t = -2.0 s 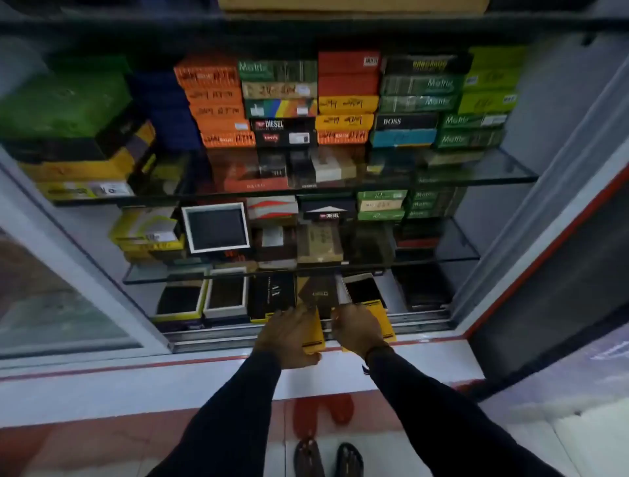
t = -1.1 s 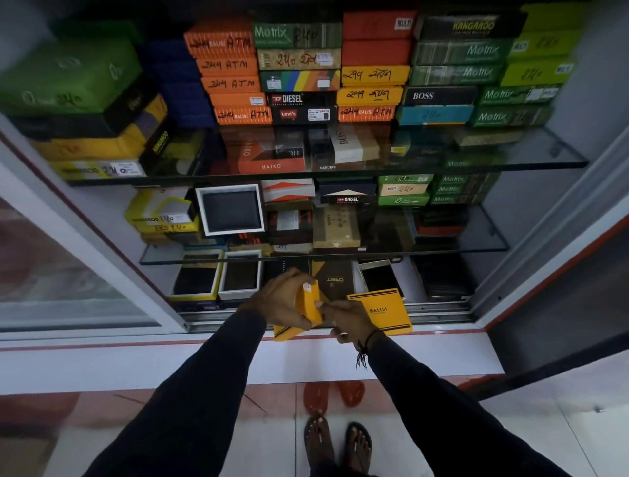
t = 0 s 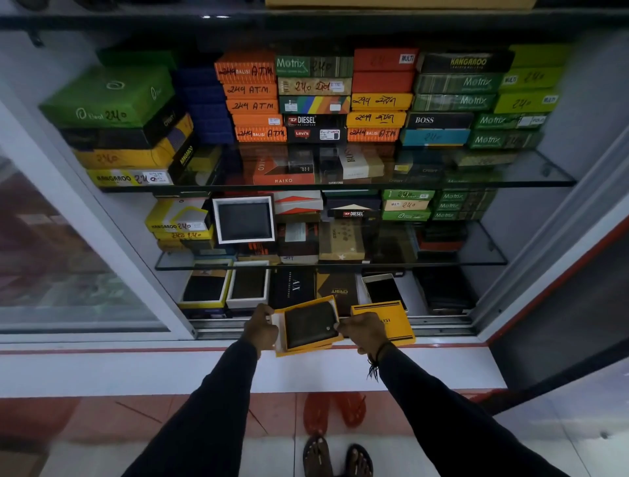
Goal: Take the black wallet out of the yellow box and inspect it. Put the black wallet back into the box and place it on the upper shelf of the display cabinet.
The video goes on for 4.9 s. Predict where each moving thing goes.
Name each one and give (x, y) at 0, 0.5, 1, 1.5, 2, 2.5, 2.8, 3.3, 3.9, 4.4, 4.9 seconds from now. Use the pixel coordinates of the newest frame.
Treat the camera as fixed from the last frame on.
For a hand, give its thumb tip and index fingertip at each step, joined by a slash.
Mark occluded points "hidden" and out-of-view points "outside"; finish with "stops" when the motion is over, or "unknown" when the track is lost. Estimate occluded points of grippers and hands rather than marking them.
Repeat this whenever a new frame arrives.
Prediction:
yellow wallet box: (309, 327) (319, 329) (318, 334) stops
black wallet: (310, 324) (319, 328) (315, 326) (331, 299) (331, 307) (321, 309) (321, 324) (308, 316) (325, 289) (318, 303) (342, 307)
left hand: (277, 335)/(274, 316) (304, 353)/(303, 322) (302, 358)/(303, 319) (309, 307)/(316, 303) (307, 306)/(318, 303) (300, 311)/(305, 307) (298, 324)/(304, 317) (276, 319)/(290, 315) (314, 308)/(317, 297) (292, 309)/(296, 300) (319, 319)/(330, 301)
right hand: (336, 324)/(342, 329) (341, 333)/(347, 331) (319, 320)/(332, 316) (359, 290)/(347, 297) (334, 318)/(325, 315) (352, 307)/(345, 308) (369, 310)/(362, 305) (346, 318)/(338, 315) (317, 308)/(328, 302) (362, 299)/(370, 284) (343, 304)/(340, 308)

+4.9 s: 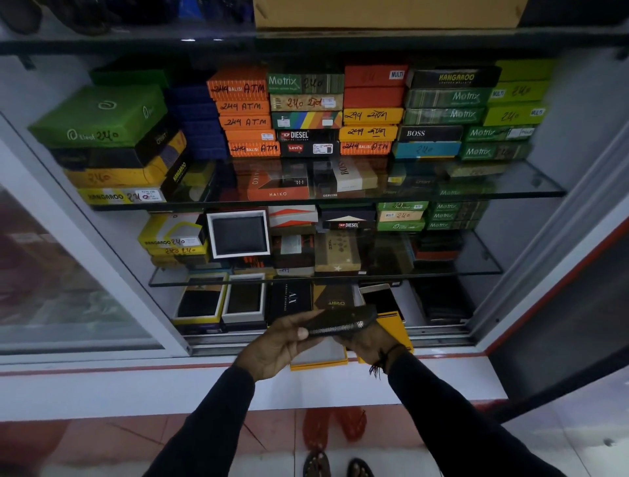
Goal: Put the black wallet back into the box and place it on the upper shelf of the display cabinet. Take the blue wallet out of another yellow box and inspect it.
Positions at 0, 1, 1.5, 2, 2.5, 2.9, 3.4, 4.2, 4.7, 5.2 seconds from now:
yellow wallet box: (318, 353) (318, 353) (316, 344) (315, 343) (312, 324) (330, 251) (324, 228) stops
black wallet: (339, 321) (327, 334) (317, 345) (316, 343) (312, 326) (329, 252) (324, 229) stops
yellow wallet box: (392, 333) (392, 333) (392, 333) (392, 333) (392, 333) (392, 333) (392, 333) (393, 331) (386, 329) (366, 333)
left hand: (315, 334)/(326, 315) (306, 345)/(307, 327) (303, 335)/(296, 337) (300, 357)/(297, 339) (296, 330)/(291, 322) (310, 257)/(301, 241) (307, 232)/(299, 221) (393, 363)/(386, 320) (399, 363)/(394, 307) (325, 349)/(329, 304)
right hand: (339, 317)/(337, 321) (346, 343)/(346, 323) (333, 337)/(337, 336) (331, 353)/(340, 337) (330, 318)/(338, 318) (350, 249)/(360, 246) (347, 231)/(350, 222) (414, 345)/(415, 350) (405, 349)/(402, 351) (397, 349)/(394, 354)

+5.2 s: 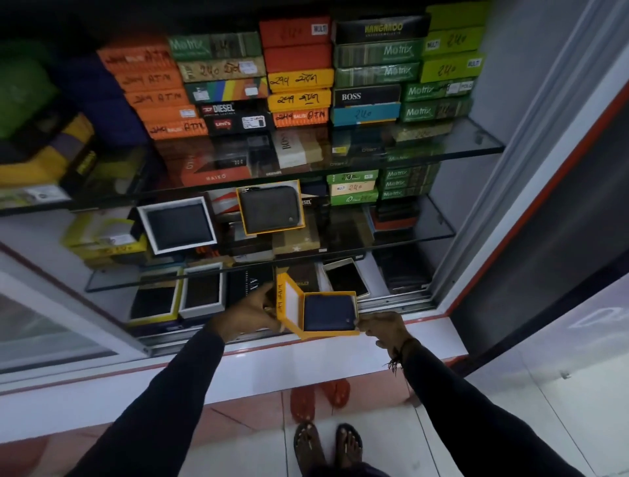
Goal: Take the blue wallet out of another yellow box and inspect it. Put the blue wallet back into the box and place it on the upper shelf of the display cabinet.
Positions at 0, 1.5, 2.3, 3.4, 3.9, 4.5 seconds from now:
yellow wallet box: (322, 313) (295, 334) (289, 336) stops
blue wallet: (329, 313) (290, 323) (295, 303) (276, 301) (280, 311) (294, 316)
left hand: (284, 333)/(286, 287) (277, 357)/(278, 314) (266, 312)/(283, 314) (268, 318)/(266, 313) (254, 322)/(266, 314) (271, 344)/(271, 307)
right hand: (360, 322)/(357, 328) (292, 312)/(307, 304) (301, 311)/(290, 308) (298, 308)/(300, 301) (317, 303)/(324, 290) (316, 294)/(310, 309)

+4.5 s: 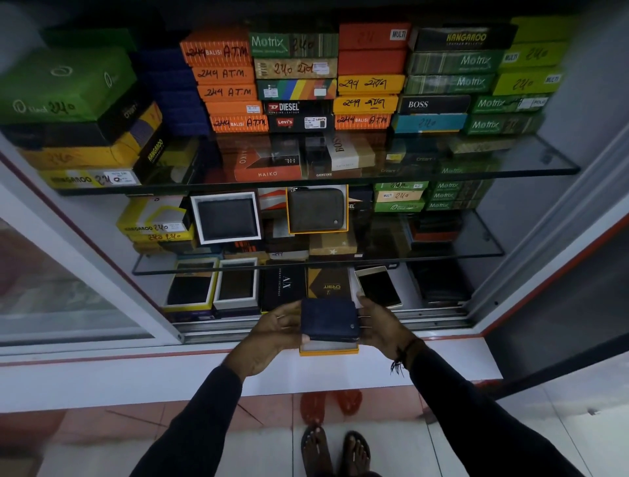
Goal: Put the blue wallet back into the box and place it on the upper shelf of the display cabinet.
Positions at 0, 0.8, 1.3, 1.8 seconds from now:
yellow wallet box: (329, 344) (334, 330) (413, 244) (397, 206)
blue wallet: (329, 320) (334, 330) (404, 241) (390, 209)
left hand: (306, 346)/(308, 308) (311, 327)/(310, 342) (374, 243)/(371, 247) (367, 209)/(360, 211)
right hand: (354, 301)/(345, 314) (345, 325)/(356, 332) (425, 240)/(436, 242) (403, 212)/(413, 208)

